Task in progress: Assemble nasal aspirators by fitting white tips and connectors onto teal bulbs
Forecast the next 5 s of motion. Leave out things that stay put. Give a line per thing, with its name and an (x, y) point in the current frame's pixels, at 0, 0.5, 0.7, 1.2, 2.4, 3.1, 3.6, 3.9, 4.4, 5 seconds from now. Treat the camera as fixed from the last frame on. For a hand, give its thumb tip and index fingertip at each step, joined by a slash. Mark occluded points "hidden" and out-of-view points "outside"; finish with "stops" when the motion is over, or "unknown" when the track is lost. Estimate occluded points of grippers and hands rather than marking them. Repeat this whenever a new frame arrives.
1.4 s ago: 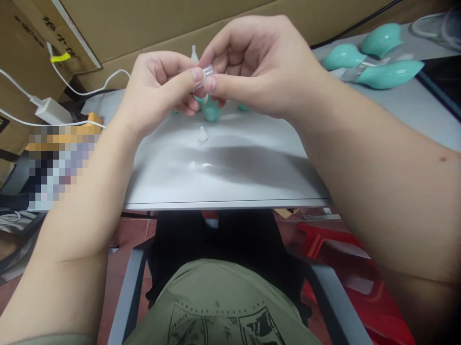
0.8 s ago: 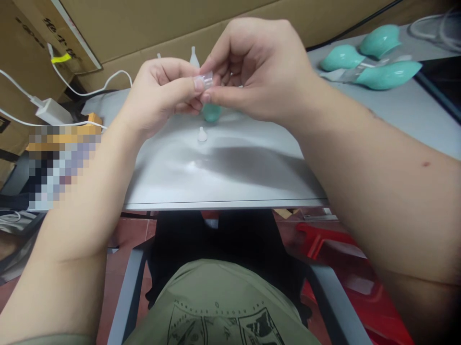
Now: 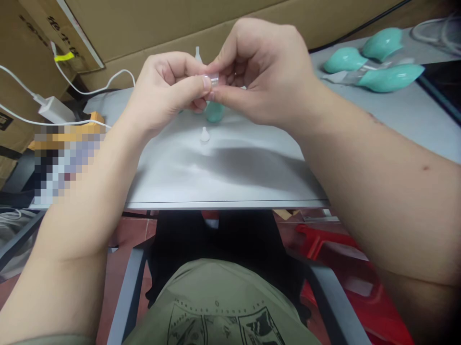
teal rubber bulb: (245, 108) (245, 108) (245, 108) (245, 108) (221, 74) (195, 98) (187, 101) (188, 96) stops
clear plastic connector: (212, 81) (213, 84) (213, 84) (263, 9) hidden (222, 50) (213, 90) (213, 84) (214, 82) (215, 80)
left hand: (211, 86)/(198, 86) (216, 84)/(198, 91) (218, 82)/(202, 91) (214, 102)/(208, 99) (229, 91)/(195, 91) (202, 111)/(199, 109) (199, 106)/(193, 110) (206, 105)/(200, 101) (207, 104)/(206, 95) (204, 101)/(200, 101)
right hand: (192, 96)/(211, 82) (200, 94)/(212, 85) (197, 96)/(213, 84) (263, 27)/(263, 22) unknown

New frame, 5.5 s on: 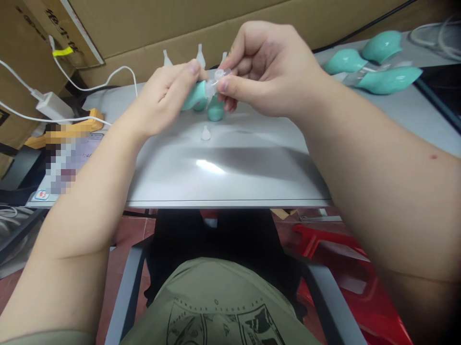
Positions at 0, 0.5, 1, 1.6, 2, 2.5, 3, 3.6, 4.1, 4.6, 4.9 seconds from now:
teal rubber bulb: (196, 96) (198, 97) (193, 97) (193, 97) (193, 92) (196, 82) (196, 92) (194, 91) (175, 102) (191, 113) (193, 129)
clear plastic connector: (217, 82) (217, 83) (219, 78) (219, 78) (219, 77) (219, 68) (216, 82) (215, 80) (190, 96) (207, 109) (214, 103)
white pointed nozzle tip: (205, 133) (205, 133) (205, 133) (205, 133) (205, 133) (205, 133) (205, 133) (205, 133) (208, 135) (227, 132) (248, 71)
left hand: (215, 67)/(206, 102) (212, 96)/(216, 99) (212, 124)/(228, 84) (201, 120)/(221, 95) (213, 98)/(205, 100) (211, 90)/(212, 85) (203, 104)/(208, 91) (210, 101)/(207, 93) (201, 111)/(184, 109) (206, 120)/(200, 121) (234, 110)/(211, 122)
right hand: (208, 100)/(230, 75) (209, 100)/(228, 76) (210, 95)/(231, 71) (214, 86)/(231, 67) (210, 81)/(230, 64) (204, 76)/(237, 60) (205, 97)/(232, 78) (205, 95)/(223, 77) (207, 148)/(202, 141) (229, 138)/(227, 137) (234, 70)/(240, 61)

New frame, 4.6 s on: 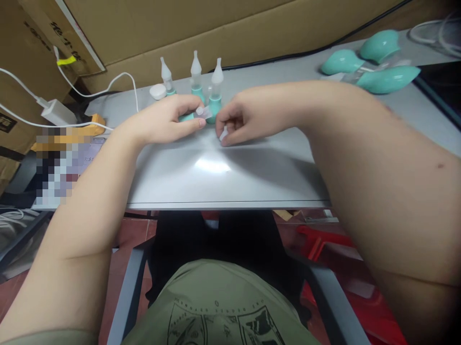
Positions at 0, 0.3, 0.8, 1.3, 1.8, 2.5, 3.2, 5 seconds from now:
teal rubber bulb: (188, 117) (190, 133) (188, 128) (188, 115) (187, 106) (187, 105) (188, 106) (238, 105)
clear plastic connector: (204, 112) (210, 107) (209, 100) (208, 97) (204, 96) (203, 96) (202, 97) (243, 79)
white pointed nozzle tip: (224, 134) (239, 77) (221, 90) (219, 90) (216, 92) (216, 92) (212, 95) (251, 57)
left hand: (203, 123)/(197, 125) (228, 114)/(208, 125) (224, 108)/(204, 122) (230, 101)/(208, 118) (206, 106)/(199, 115) (215, 106)/(192, 118) (205, 110)/(191, 114) (175, 43)/(160, 58)
right hand: (227, 140)/(224, 139) (228, 76)/(233, 67) (217, 102)/(216, 87) (219, 97)/(215, 92) (205, 102)/(206, 101) (210, 97)/(210, 94) (211, 100)/(207, 107) (197, 45)/(224, 56)

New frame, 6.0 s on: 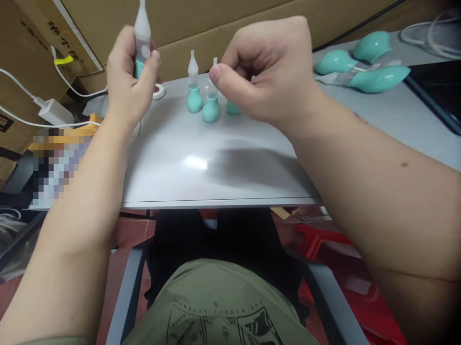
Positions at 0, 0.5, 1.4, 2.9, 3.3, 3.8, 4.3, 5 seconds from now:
teal rubber bulb: (179, 106) (189, 108) (178, 103) (178, 122) stops
clear plastic connector: (181, 89) (202, 96) (199, 127) (184, 87) (181, 81) (188, 94) (192, 99) (192, 102)
white pointed nozzle tip: (183, 77) (220, 88) (209, 113) (206, 77) (188, 144) stops
right hand: (210, 72)/(228, 84) (179, 96)/(207, 92) (177, 133)/(196, 129) (197, 76)/(213, 76) (191, 149)/(187, 148) (175, 104)/(202, 98) (189, 87)/(198, 90) (198, 93)/(202, 97)

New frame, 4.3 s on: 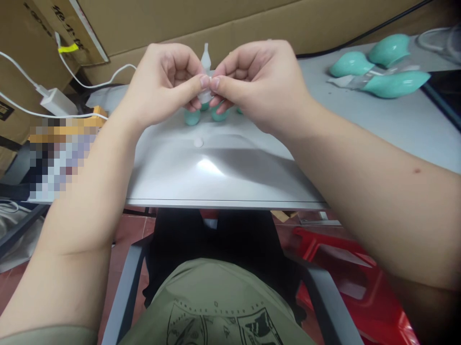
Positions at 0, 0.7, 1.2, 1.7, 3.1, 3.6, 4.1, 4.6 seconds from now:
left hand: (229, 87)/(205, 88) (233, 89)/(206, 93) (226, 88)/(209, 94) (229, 92)/(207, 96) (241, 74)/(206, 88) (243, 79)/(205, 90) (244, 75)/(204, 91) (228, 84)/(206, 87)
right hand: (202, 81)/(212, 84) (211, 88)/(216, 92) (215, 92)/(220, 91) (209, 99)/(219, 93) (217, 90)/(220, 86) (216, 87)/(220, 86) stops

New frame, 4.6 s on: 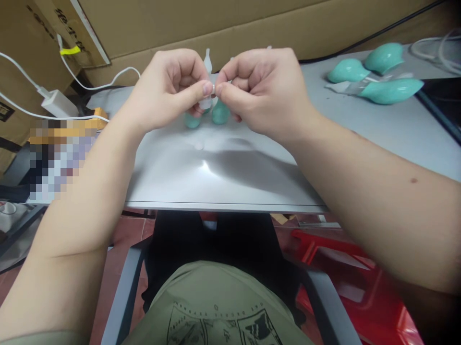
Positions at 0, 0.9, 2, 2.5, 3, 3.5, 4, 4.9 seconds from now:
clear plastic connector: (207, 100) (209, 99) (204, 102) (189, 108) (190, 129) stops
white pointed nozzle tip: (199, 145) (199, 145) (199, 145) (199, 145) (199, 145) (199, 145) (201, 144) (210, 83)
left hand: (229, 90)/(207, 92) (243, 87)/(208, 91) (241, 89)/(203, 101) (212, 108)/(191, 104) (191, 132)/(185, 131) (204, 133)/(199, 117) (200, 141)/(193, 141) (231, 94)/(201, 86)
right hand: (216, 90)/(219, 94) (214, 95)/(219, 90) (214, 91)/(216, 96) (209, 93)/(219, 98) (210, 135)/(212, 139) (208, 114)/(214, 121) (208, 113)/(215, 122) (206, 76)/(209, 77)

